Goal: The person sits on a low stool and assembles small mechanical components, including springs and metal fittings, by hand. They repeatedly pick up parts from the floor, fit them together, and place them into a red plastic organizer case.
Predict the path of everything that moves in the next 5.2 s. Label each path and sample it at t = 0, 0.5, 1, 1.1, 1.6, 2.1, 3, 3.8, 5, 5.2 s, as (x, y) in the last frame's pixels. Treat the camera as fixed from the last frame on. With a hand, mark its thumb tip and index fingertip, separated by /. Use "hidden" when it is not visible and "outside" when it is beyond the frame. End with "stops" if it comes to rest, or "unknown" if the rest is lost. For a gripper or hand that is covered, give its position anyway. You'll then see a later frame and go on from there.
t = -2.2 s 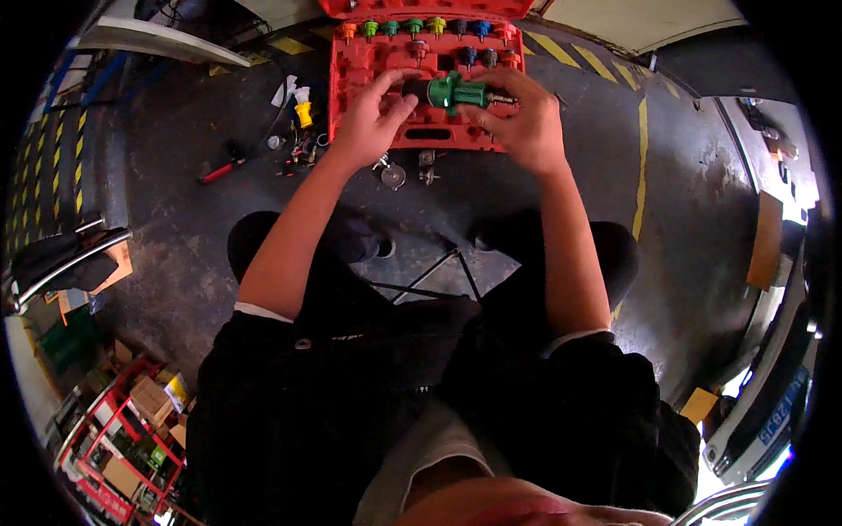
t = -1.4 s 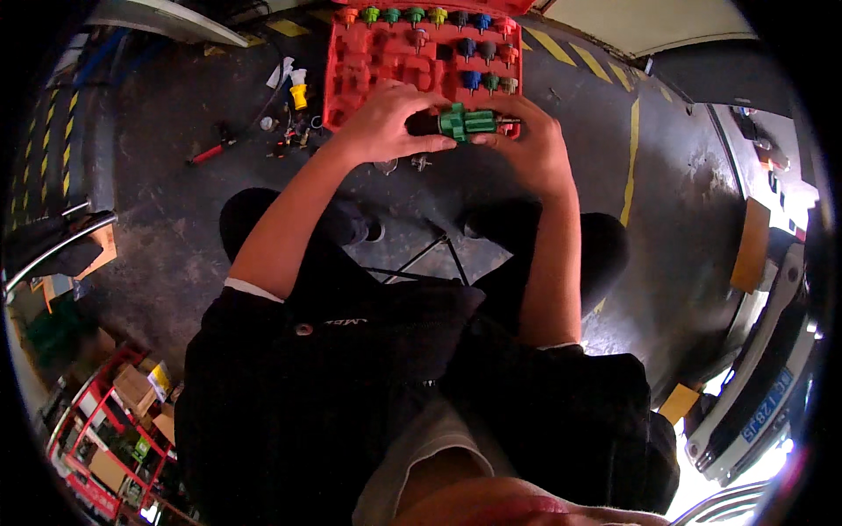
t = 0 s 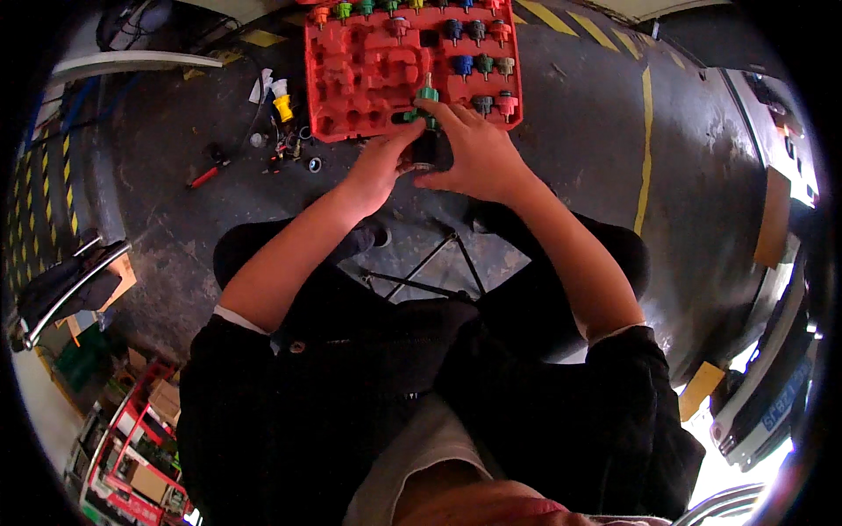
green and black adapter with metal stem: (426, 121) (447, 120) (447, 131) (448, 132) (451, 151) (438, 129) (439, 124) (433, 76) stops
left hand: (417, 124)/(431, 130) (429, 153)/(421, 91) (428, 173)/(432, 100) (429, 174)/(431, 101) (432, 195)/(442, 124) (429, 171)/(428, 110) (433, 158)/(439, 103) (433, 103)/(434, 68) (435, 98)/(440, 70) (436, 97)/(440, 69)
right hand: (425, 178)/(423, 97) (444, 162)/(448, 95) (451, 175)/(447, 104) (451, 174)/(450, 104) (454, 198)/(454, 124) (466, 152)/(469, 103) (451, 227)/(455, 217) (465, 197)/(460, 171) (465, 203)/(462, 179) (463, 203)/(459, 178)

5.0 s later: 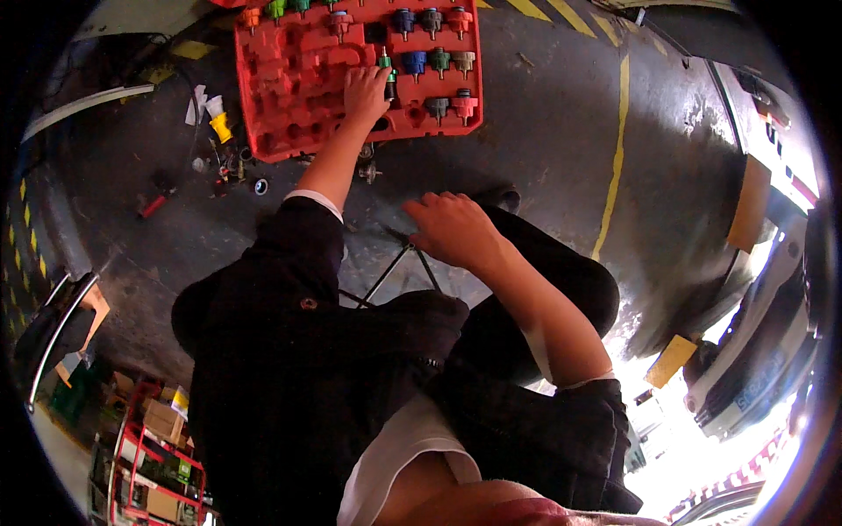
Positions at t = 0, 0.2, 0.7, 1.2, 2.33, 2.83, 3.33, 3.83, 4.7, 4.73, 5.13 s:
black cylindrical sleeve: (261, 187) (261, 187) (261, 187) (261, 187) hidden (257, 180) (267, 172) (290, 169) (316, 258) (319, 253) (328, 270)
left hand: (384, 98)/(389, 67) (386, 97)/(390, 66) (364, 108)/(348, 81) (341, 181)/(327, 163) (275, 177)/(265, 185) (270, 176)/(251, 183) (280, 170)/(269, 174) (297, 164)/(287, 168) (306, 236)/(325, 200) (310, 238)/(329, 204) (321, 249)/(346, 223)
right hand: (418, 239)/(413, 212) (415, 240)/(410, 211) (399, 237)/(396, 214) (410, 230)/(399, 200) (379, 233)/(370, 207) (381, 230)/(373, 205) (378, 226)/(367, 201) (379, 236)/(371, 209) (367, 202)/(352, 178) (368, 205)/(353, 182) (367, 220)/(359, 203)

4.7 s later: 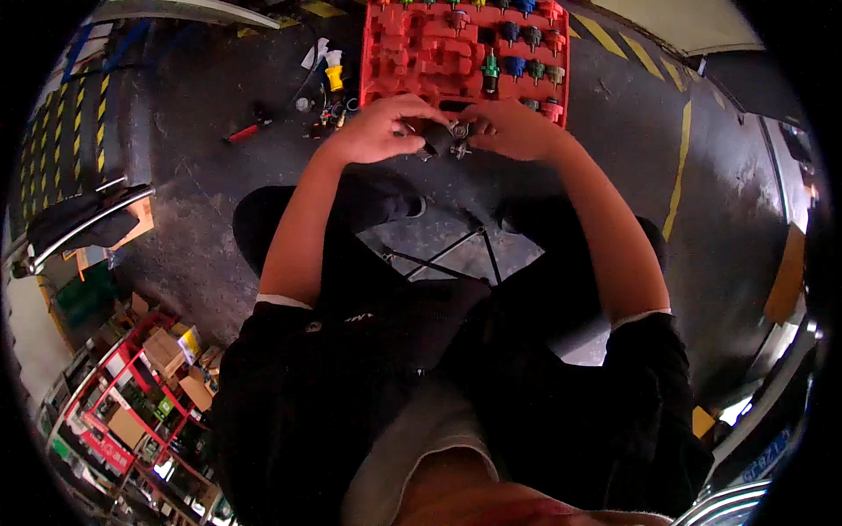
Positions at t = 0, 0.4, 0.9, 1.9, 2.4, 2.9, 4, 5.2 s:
black cylindrical sleeve: (435, 137) (440, 154) (443, 112) (439, 114) (438, 108) (437, 111) (434, 116) (427, 119)
gray-blue cap adapter with metal stem: hidden hidden (462, 112) (457, 117) (456, 110) (455, 113) (452, 124) (440, 126)
left hand: (417, 145)/(443, 122) (423, 160)/(453, 142) (454, 133)/(450, 92) (453, 133)/(446, 94) (447, 128)/(444, 97) (447, 131)/(446, 101) (439, 135)/(444, 106) (426, 137)/(435, 109)
right hand: (473, 136)/(462, 118) (469, 148)/(463, 137) (474, 114)/(478, 105) (460, 126)/(470, 124) (463, 120)/(466, 115) (462, 122)/(464, 119) (458, 128)/(462, 126) (445, 134)/(448, 132)

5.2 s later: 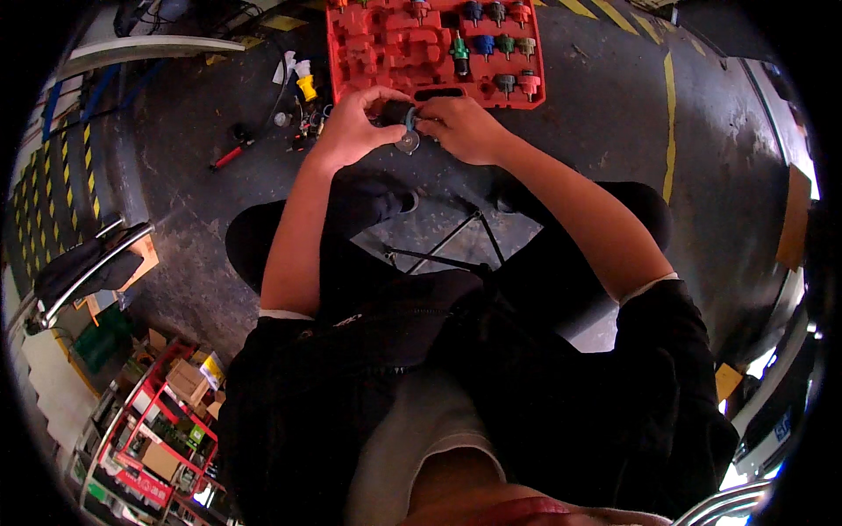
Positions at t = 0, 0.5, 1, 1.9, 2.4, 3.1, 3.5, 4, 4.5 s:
black cylindrical sleeve: (395, 114) (392, 111) (391, 111) (390, 115) (374, 106) (400, 109) (411, 106) (416, 91) (423, 76)
gray-blue cap adapter with metal stem: (412, 118) (408, 116) (407, 116) (405, 120) (425, 131) (426, 116) (442, 142) (456, 154) (465, 158)
left hand: (400, 132)/(405, 102) (397, 131)/(403, 101) (396, 131)/(402, 102) (395, 133)/(398, 105) (370, 118)/(380, 92) (407, 132)/(409, 100) (417, 124)/(411, 99) (426, 97)/(410, 80) (431, 81)/(417, 69)
right hand: (418, 126)/(422, 123) (417, 123)/(421, 118) (420, 123)/(421, 116) (418, 129)/(419, 120) (438, 134)/(435, 124) (439, 122)/(437, 116) (452, 151)/(453, 145) (470, 157)/(473, 154) (477, 162)/(483, 159)

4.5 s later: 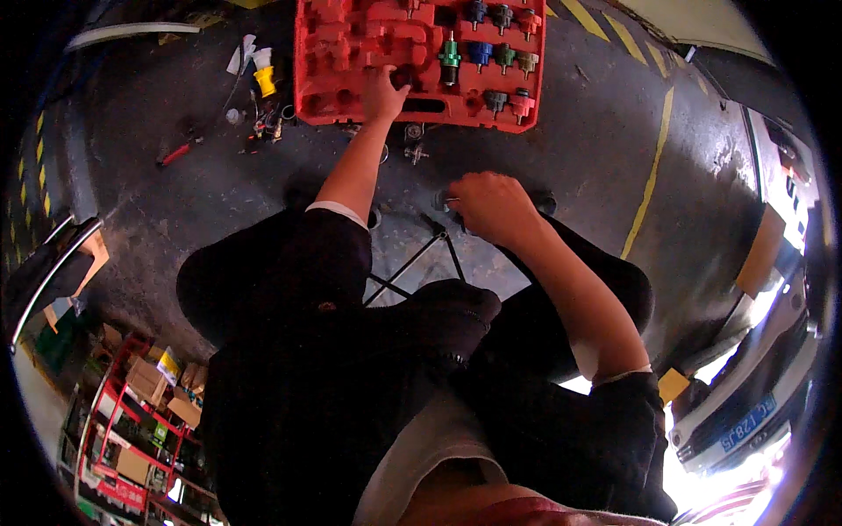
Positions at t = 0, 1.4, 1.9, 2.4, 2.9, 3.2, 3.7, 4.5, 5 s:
gray-blue cap adapter with metal stem: (443, 201) (441, 175) (440, 123) (408, 71) (477, 48) (473, 24) (475, 8) (471, 11) (444, 12)
black rubber ring: (446, 17) (446, 17) (446, 17) (446, 17) (446, 17) (446, 17) (436, 5) outside outside
left hand: (408, 85)/(394, 69) (403, 98)/(397, 82) (420, 118)/(419, 96) (397, 108)/(402, 63) (397, 60)/(400, 48) (427, 41)/(430, 22) (441, 35)/(445, 11) outside outside
right hand: (457, 209)/(463, 203) (459, 186)/(460, 177) (462, 134)/(459, 115) (430, 80)/(431, 66) (485, 49)/(489, 46) (472, 30)/(476, 27) (485, 11)/(488, 7) (475, 14)/(478, 13) (450, 16)/(453, 15)

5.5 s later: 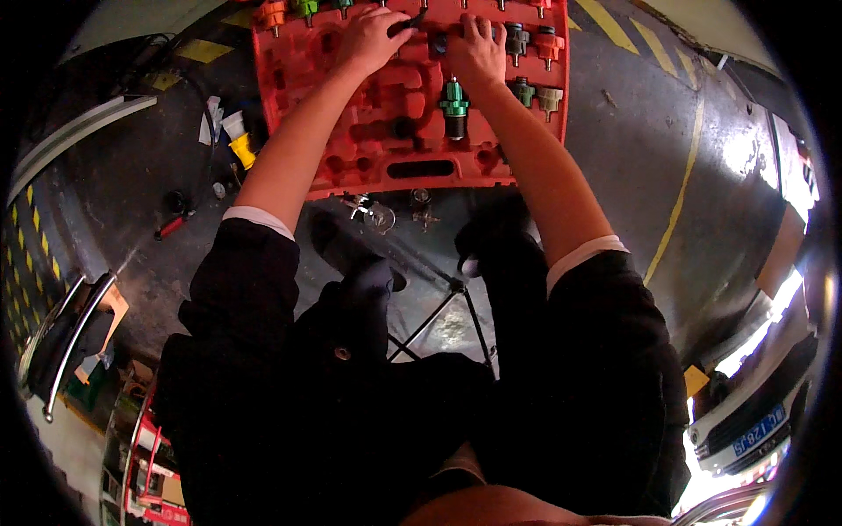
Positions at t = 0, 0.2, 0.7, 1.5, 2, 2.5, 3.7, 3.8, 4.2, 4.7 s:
gray-blue cap adapter with metal stem: (439, 43) (443, 40) (435, 45) (438, 44) (437, 46) (457, 21) (462, 158) (444, 181) (423, 206) (429, 200)
black rubber ring: (401, 26) (405, 28) (416, 45) (422, 51) (430, 54) (443, 47) (430, 173) (429, 187) (409, 222) (413, 211)
left hand: (415, 30)/(407, 14) (416, 32)/(408, 16) (424, 47)/(416, 30) (433, 58)/(420, 49) (438, 63)/(423, 52) (442, 64)/(436, 48) (454, 169)/(450, 127) (443, 194)/(439, 152) (426, 224)/(420, 192) (428, 216)/(427, 190)
right hand: (452, 46)/(455, 38) (446, 43)/(451, 36) (439, 46)/(443, 32) (447, 53)/(444, 38) (449, 54)/(440, 39) (449, 21)/(463, 14) (471, 162)/(467, 148) (459, 183)/(454, 168) (441, 213)/(436, 196) (443, 211)/(442, 195)

